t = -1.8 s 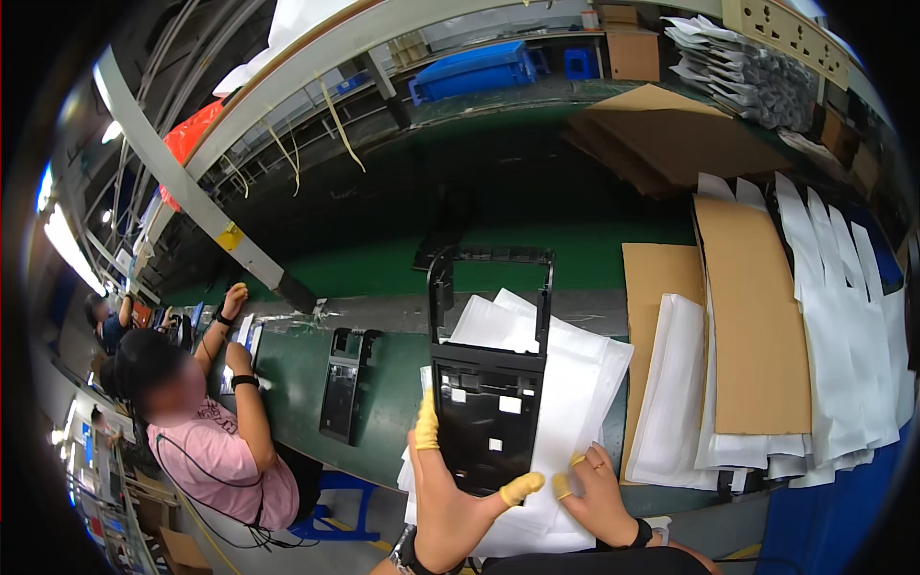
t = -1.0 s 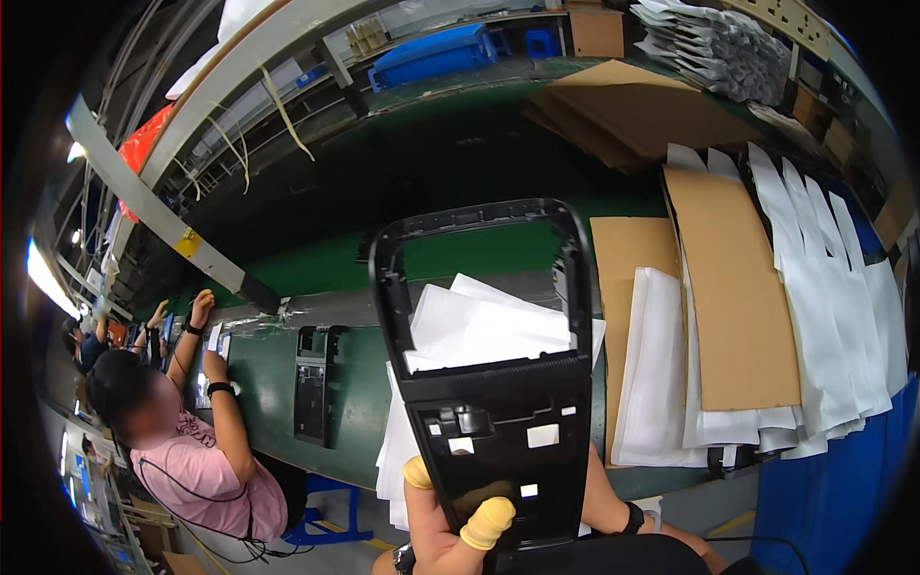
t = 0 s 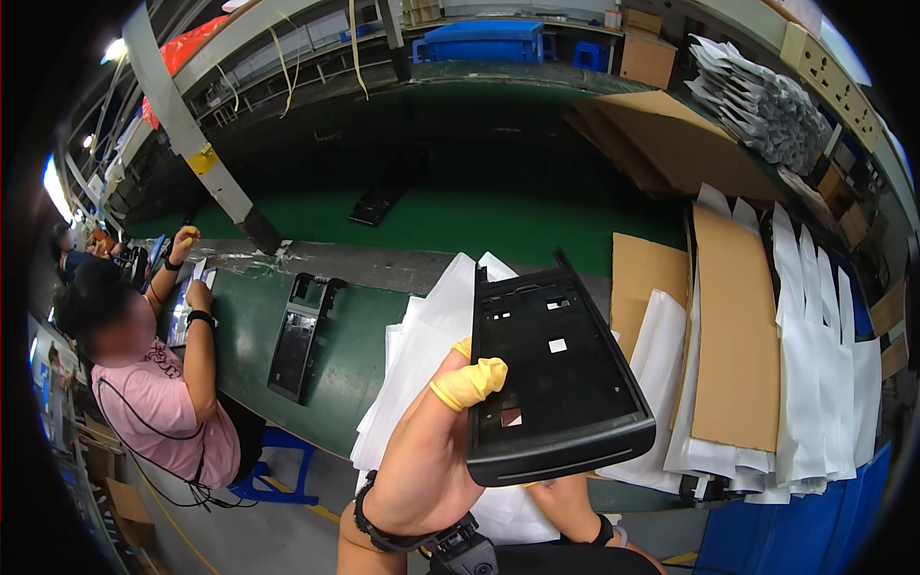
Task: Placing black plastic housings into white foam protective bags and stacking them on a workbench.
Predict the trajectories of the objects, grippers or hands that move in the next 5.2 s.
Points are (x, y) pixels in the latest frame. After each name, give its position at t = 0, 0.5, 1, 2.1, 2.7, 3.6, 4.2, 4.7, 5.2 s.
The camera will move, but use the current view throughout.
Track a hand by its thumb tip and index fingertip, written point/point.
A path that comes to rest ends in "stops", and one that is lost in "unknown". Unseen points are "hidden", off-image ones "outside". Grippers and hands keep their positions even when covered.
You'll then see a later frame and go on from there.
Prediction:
black plastic housing: (553, 374) (546, 372) (531, 305) (493, 209) stops
white foam bag: (815, 395) (815, 395) (815, 395) (815, 395) (815, 395) (814, 402) (764, 404) (673, 400) (669, 397)
left hand: (467, 362)/(513, 325) (466, 381)/(496, 317) (496, 340)/(486, 295) outside/(390, 558) outside (758, 406)/(781, 382) (713, 414)/(751, 389) (647, 406)/(642, 350) (654, 407)/(631, 324)
right hand: (523, 478)/(527, 442) (523, 475)/(525, 450) (518, 471)/(529, 453) (506, 463)/(512, 445) (515, 469)/(525, 456) (504, 460)/(510, 447) (503, 464)/(510, 444) (514, 467)/(525, 447) (514, 469)/(527, 449)

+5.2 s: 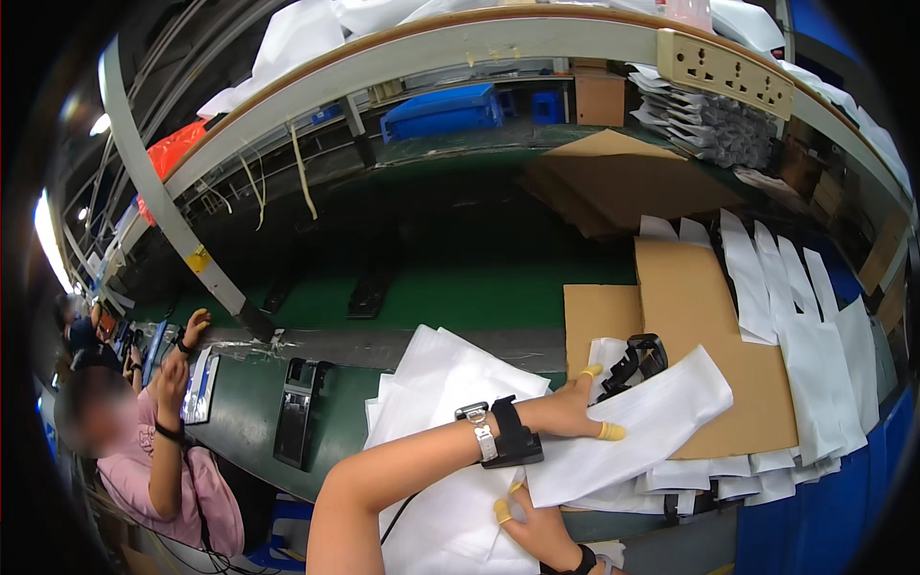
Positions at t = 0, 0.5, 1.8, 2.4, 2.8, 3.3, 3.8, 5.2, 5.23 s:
black plastic housing: (625, 368) (618, 376) (389, 377) (397, 394) (403, 392) (355, 340) (437, 363) (474, 232) (468, 228)
white foam bag: (632, 425) (640, 418) (459, 445) (467, 459) (470, 453) (468, 453) (456, 434) stops
left hand: (620, 437)/(592, 366) (627, 423)/(598, 396) (406, 419)/(390, 389) (431, 461)/(424, 410) (393, 413)/(379, 391) (324, 354)/(325, 313) (386, 377)/(396, 326) (490, 258)/(472, 245) (507, 257)/(482, 243)
right hand: (498, 512)/(509, 493) (497, 507)/(506, 496) (498, 512)/(501, 488) (523, 508)/(530, 466) (505, 517)/(494, 490) (520, 511)/(512, 492) (515, 510)/(513, 500) (516, 509)/(497, 498) (522, 509)/(502, 499)

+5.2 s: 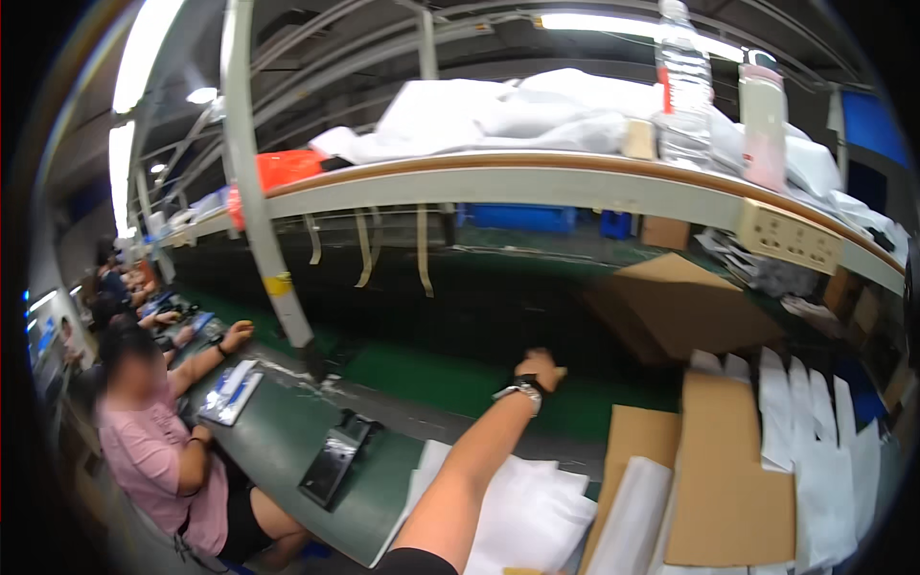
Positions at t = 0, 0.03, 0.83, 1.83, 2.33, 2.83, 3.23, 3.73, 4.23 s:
black plastic housing: (538, 333) (534, 329) (461, 378) stops
left hand: (547, 360)/(532, 344) (563, 362)/(542, 344) (521, 532)/(530, 509) (513, 535)/(526, 515) (503, 541)/(519, 522) (503, 544)/(516, 522) (499, 543)/(513, 523) (472, 533)/(495, 511) (502, 530)/(516, 508)

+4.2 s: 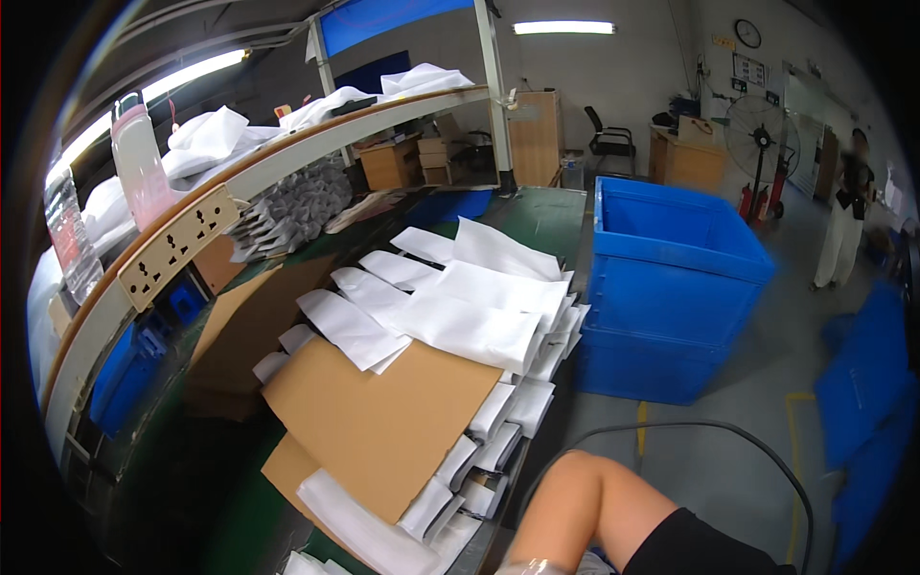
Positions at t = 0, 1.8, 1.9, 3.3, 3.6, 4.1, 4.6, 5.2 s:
white foam bag: (352, 331) (352, 331) (352, 331) (352, 331) (352, 331) (352, 331) (350, 332) (327, 369)
left hand: outside outside outside outside outside outside (342, 357)/(332, 374) (313, 399)/(287, 400)
right hand: outside (613, 566)/(619, 561) (614, 565)/(620, 560) (613, 530)/(613, 525) (563, 563)/(563, 564) outside outside outside

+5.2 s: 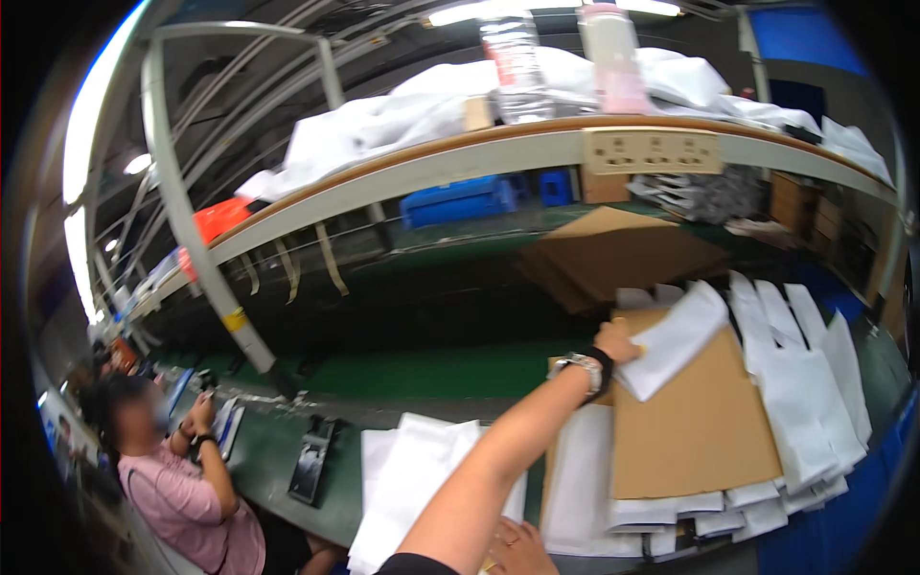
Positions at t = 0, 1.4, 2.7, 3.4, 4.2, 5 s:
black plastic housing: hidden (485, 497) (423, 439) (418, 443) (420, 433) (421, 332)
white foam bag: (673, 341) (437, 457) stops
left hand: (642, 351)/(621, 332) (454, 535)/(433, 500) (359, 428)/(419, 435) (361, 437)/(412, 441) (367, 423)/(420, 429) (360, 342)/(387, 345)
right hand: (490, 558)/(485, 536) (484, 566)/(494, 541) (490, 570)/(495, 550) (493, 573)/(497, 557) (496, 568)/(496, 550) (491, 563)/(484, 545)

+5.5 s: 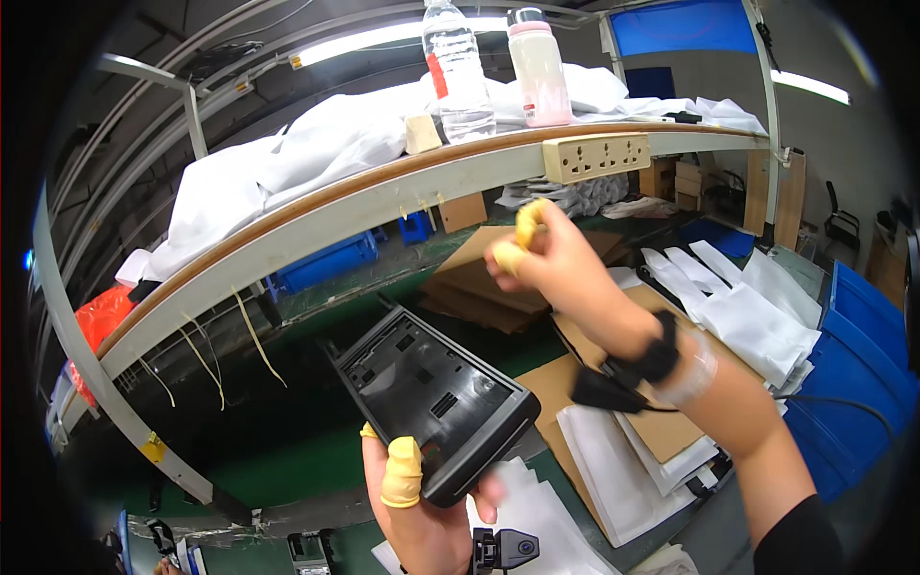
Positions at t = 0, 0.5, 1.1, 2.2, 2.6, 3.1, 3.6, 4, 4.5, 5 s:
black plastic housing: (431, 400) (419, 401) (417, 409) (475, 366) (474, 359) (469, 364) (466, 374) (440, 359) (492, 401) (478, 401)
small piece of beige tape: (438, 200) (433, 213) (398, 191) hidden hidden hidden hidden hidden (468, 484) (460, 496)
left hand: (369, 443)/(424, 433) (385, 447)/(412, 417) (357, 452)/(421, 436) (393, 475)/(502, 457) (409, 464)/(504, 446) (401, 459)/(513, 453) (402, 471)/(502, 463) (381, 463)/(461, 438) (418, 450)/(450, 406) (421, 450)/(457, 403)
right hand: (497, 257)/(514, 240) (440, 202)/(469, 187) (423, 193)/(440, 138) (516, 370)/(492, 312) (519, 384)/(497, 333) (514, 398)/(499, 355) (499, 428)/(487, 389) (499, 460)/(488, 422) (513, 511)/(493, 494) (535, 503)/(537, 517)

